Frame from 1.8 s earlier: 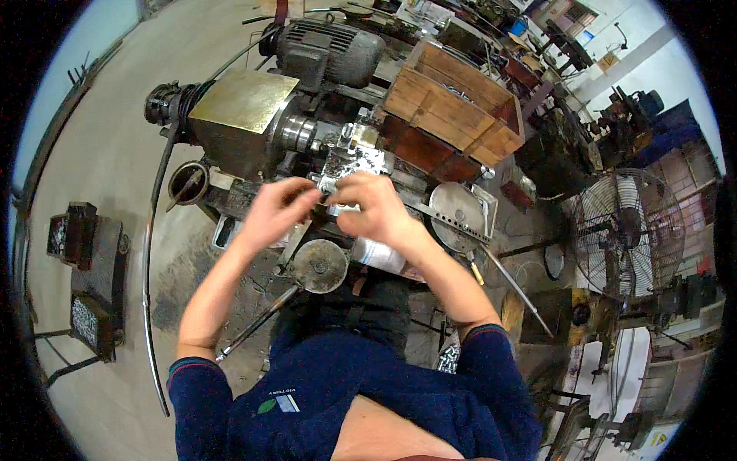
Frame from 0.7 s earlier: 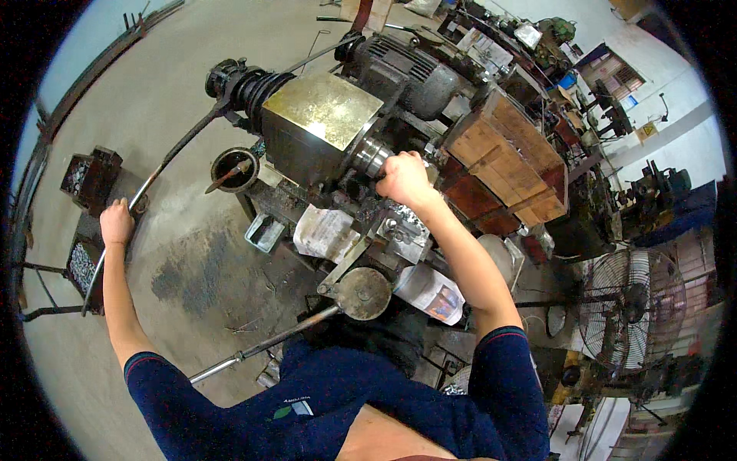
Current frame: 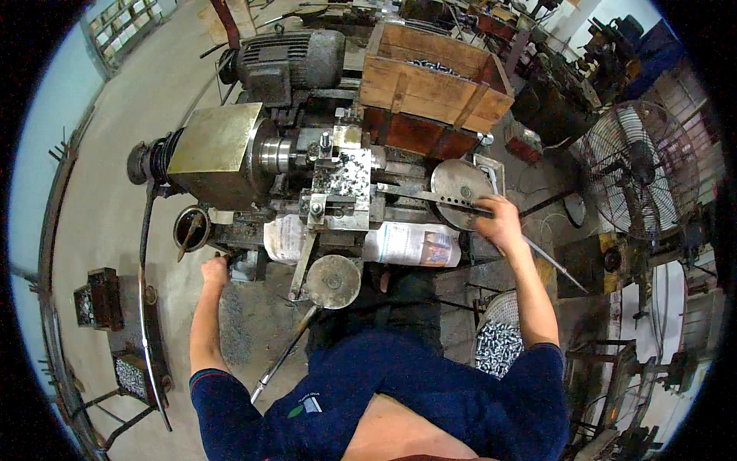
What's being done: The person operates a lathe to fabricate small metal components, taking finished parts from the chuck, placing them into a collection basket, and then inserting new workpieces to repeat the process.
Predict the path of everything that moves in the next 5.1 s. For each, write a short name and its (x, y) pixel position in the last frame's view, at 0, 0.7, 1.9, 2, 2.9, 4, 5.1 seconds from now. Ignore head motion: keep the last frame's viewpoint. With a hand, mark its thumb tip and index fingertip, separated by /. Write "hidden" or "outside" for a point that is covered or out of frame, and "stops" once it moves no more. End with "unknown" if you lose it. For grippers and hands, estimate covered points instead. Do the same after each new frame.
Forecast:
long curved metal lever: (142, 277) (142, 277) (142, 277) (142, 277) (142, 277) (161, 276) (152, 243)
metal lever with large disc: (550, 260) (496, 285) (536, 248) (548, 260) stops
short black switch handle: (223, 256) (240, 261) (226, 266) (232, 258) hidden hidden hidden
small metal workpiece: (299, 153) (299, 153) (299, 153) (299, 153) (299, 153) (388, 90) hidden
left hand: (225, 272)/(223, 266) (301, 340)/(297, 333) (228, 264)/(218, 259) (233, 262)/(224, 264) (198, 268)/(195, 261) (175, 309)/(169, 312) (159, 277)/(163, 280)
right hand: (483, 220)/(480, 201) (496, 327)/(505, 323) (509, 266)/(529, 246) (493, 286)/(507, 268) (343, 188)/(334, 166) (390, 110)/(396, 104) (494, 321)/(499, 321)

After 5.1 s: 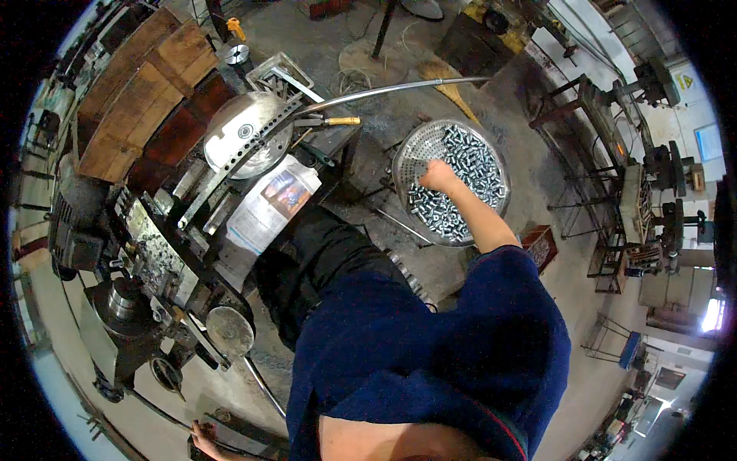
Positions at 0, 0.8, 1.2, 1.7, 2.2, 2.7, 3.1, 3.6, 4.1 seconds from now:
long curved metal lever: (161, 413) (162, 412) (161, 411) (201, 440) (201, 440) (201, 440) (201, 440) (203, 432) (192, 445)
small metal workpiece: hidden hidden hidden (380, 146) (211, 278) (182, 295) hidden hidden hidden
left hand: (187, 423)/(192, 420) (192, 420)/(198, 422) (188, 418)/(199, 422) (173, 410)/(166, 401) (194, 324)/(198, 321) (161, 350)/(167, 342) (194, 441)/(187, 441) (226, 429)/(223, 434) (212, 458)/(210, 458)
right hand: (423, 179)/(429, 172) (426, 180)/(429, 177) (422, 181)/(425, 171) (386, 169)/(373, 156) (233, 326)/(206, 326) (186, 337)/(175, 336) (146, 271)/(142, 265) (146, 273)/(140, 266) (144, 283)/(137, 283)

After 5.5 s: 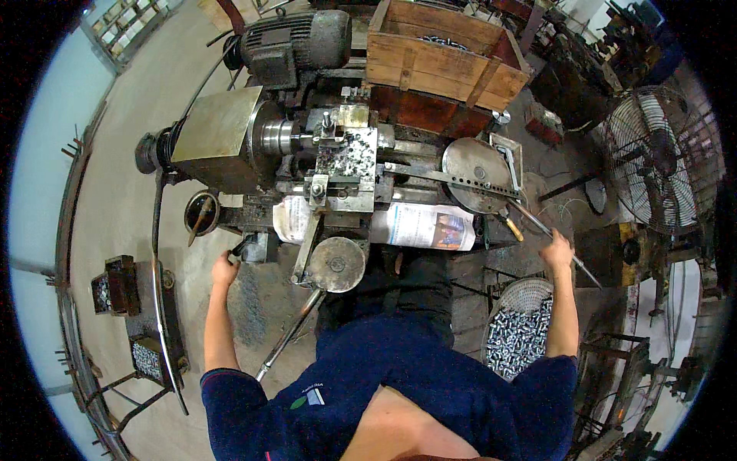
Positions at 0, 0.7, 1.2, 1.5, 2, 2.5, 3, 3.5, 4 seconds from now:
long curved metal lever: (154, 274) (154, 274) (154, 274) (154, 274) (154, 274) (154, 274) (164, 267) (174, 263) (170, 235)
metal lever with large disc: (555, 239) (499, 277) (518, 267) (556, 244) stops
small metal workpiece: (304, 137) (304, 137) (304, 137) (304, 137) (304, 137) (304, 137) (323, 114) (347, 87) hidden
left hand: (238, 261)/(231, 252) (304, 322)/(303, 314) (307, 328)/(305, 316) (259, 266)/(258, 261) (258, 251)/(251, 258) (240, 255)/(233, 250) (170, 285)/(168, 299) (192, 286)/(189, 293) (178, 271)/(181, 275)
right hand: (546, 252)/(555, 229) (489, 320)/(500, 318) (523, 299)/(532, 301) (548, 248)/(564, 239) (498, 280)/(503, 268) (413, 176)/(403, 152) (309, 160)/(306, 150) (356, 111)/(367, 99) (540, 227)/(543, 218)

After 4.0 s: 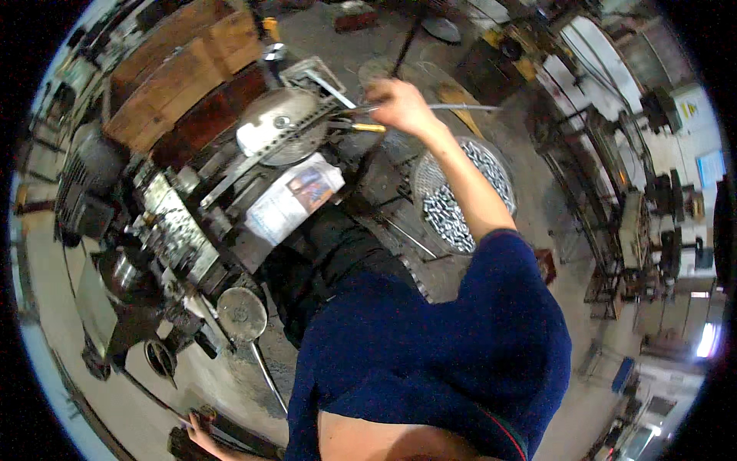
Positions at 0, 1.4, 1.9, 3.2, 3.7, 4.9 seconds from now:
long curved metal lever: (159, 399) (146, 390) (146, 390) (196, 422) (177, 435) (169, 427)
metal lever with large disc: (438, 107) (438, 107) (438, 107) hidden hidden (402, 159)
small metal workpiece: hidden (405, 170) (216, 301) hidden hidden (148, 243)
left hand: (188, 413)/(194, 412) (170, 399)/(160, 392) (204, 295)/(223, 290) (220, 421)/(215, 426) (201, 448)/(197, 449) (287, 375)/(277, 368)
right hand: (375, 111)/(372, 100) (408, 179)/(404, 168) (257, 314)/(222, 309) (157, 250)/(154, 243) (158, 248)/(152, 242) (440, 188)/(447, 181)

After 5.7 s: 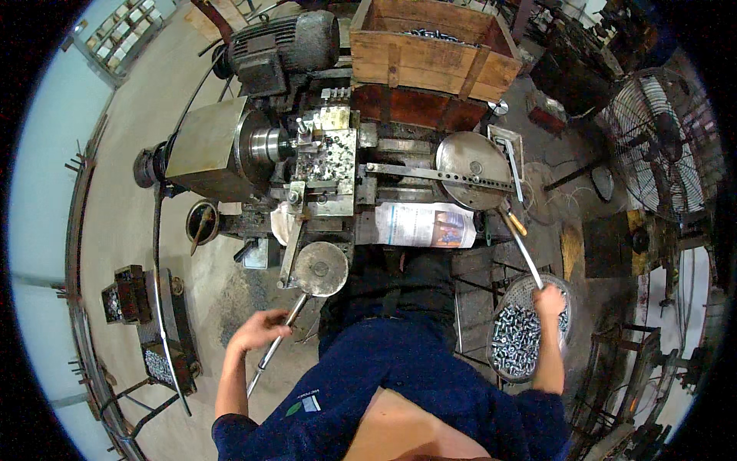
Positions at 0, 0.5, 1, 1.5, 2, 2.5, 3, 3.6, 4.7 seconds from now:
long curved metal lever: (155, 277) (155, 277) (155, 277) (151, 290) (171, 274) (170, 249) (161, 237) (156, 274) (156, 274)
metal lever with large disc: (530, 263) (563, 241) stops
small metal workpiece: (290, 144) (290, 144) (290, 144) (309, 119) (332, 90) hidden hidden hidden hidden
small metal workpiece: hidden hidden hidden hidden hidden hidden hidden (507, 266) (282, 171)
left hand: (288, 327)/(289, 316) (250, 252)/(240, 254) (253, 263)/(244, 258) (158, 300)/(156, 306) (190, 293)/(190, 296) (181, 285)/(185, 288) (178, 277)/(183, 283) (179, 259)/(173, 247) (206, 222)/(217, 224)
right hand: (538, 292)/(545, 292) (525, 263)/(543, 243) (490, 214)/(492, 192) (282, 168)/(281, 160) (337, 106)/(346, 99) (501, 173)/(506, 151) (513, 309)/(516, 307) (507, 276)/(505, 267) (305, 199)/(296, 183)

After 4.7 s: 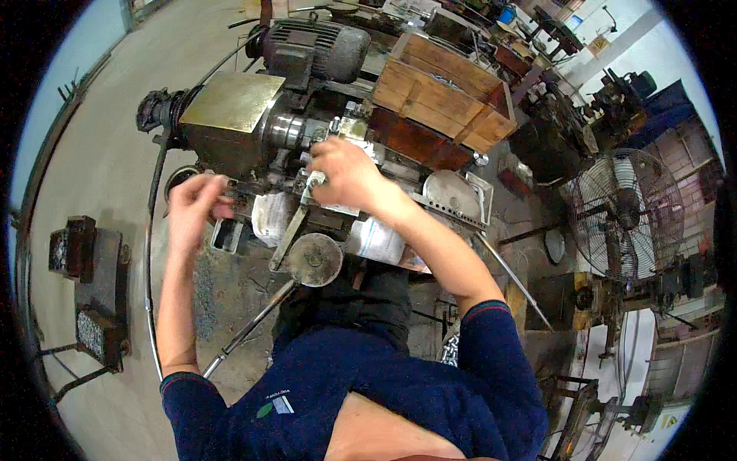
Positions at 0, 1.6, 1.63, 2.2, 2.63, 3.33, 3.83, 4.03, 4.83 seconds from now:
metal lever with large disc: (516, 278) (516, 278) (516, 278) (486, 294) (454, 300) (449, 299) (505, 291) (511, 277) (516, 270)
lathe tool carriage: (346, 161) (346, 161) (346, 161) (330, 170) (330, 168) (322, 169) (337, 169) stops
small metal workpiece: (306, 158) (306, 138) stops
left hand: (221, 180)/(227, 187) (223, 245)/(215, 236) (216, 246)/(210, 239) (226, 286)/(224, 273) (272, 321)/(268, 313) (266, 321)/(264, 310) (232, 271)/(232, 267) (210, 239)/(203, 231) (206, 237)/(200, 232)
right hand: (323, 189)/(316, 173) (448, 217)/(448, 198) (457, 225)/(458, 207) (485, 319)/(492, 318) (441, 338)/(450, 338) (440, 342)/(446, 338) (506, 301)/(515, 296) (502, 283)/(518, 273) (402, 195)/(401, 170)

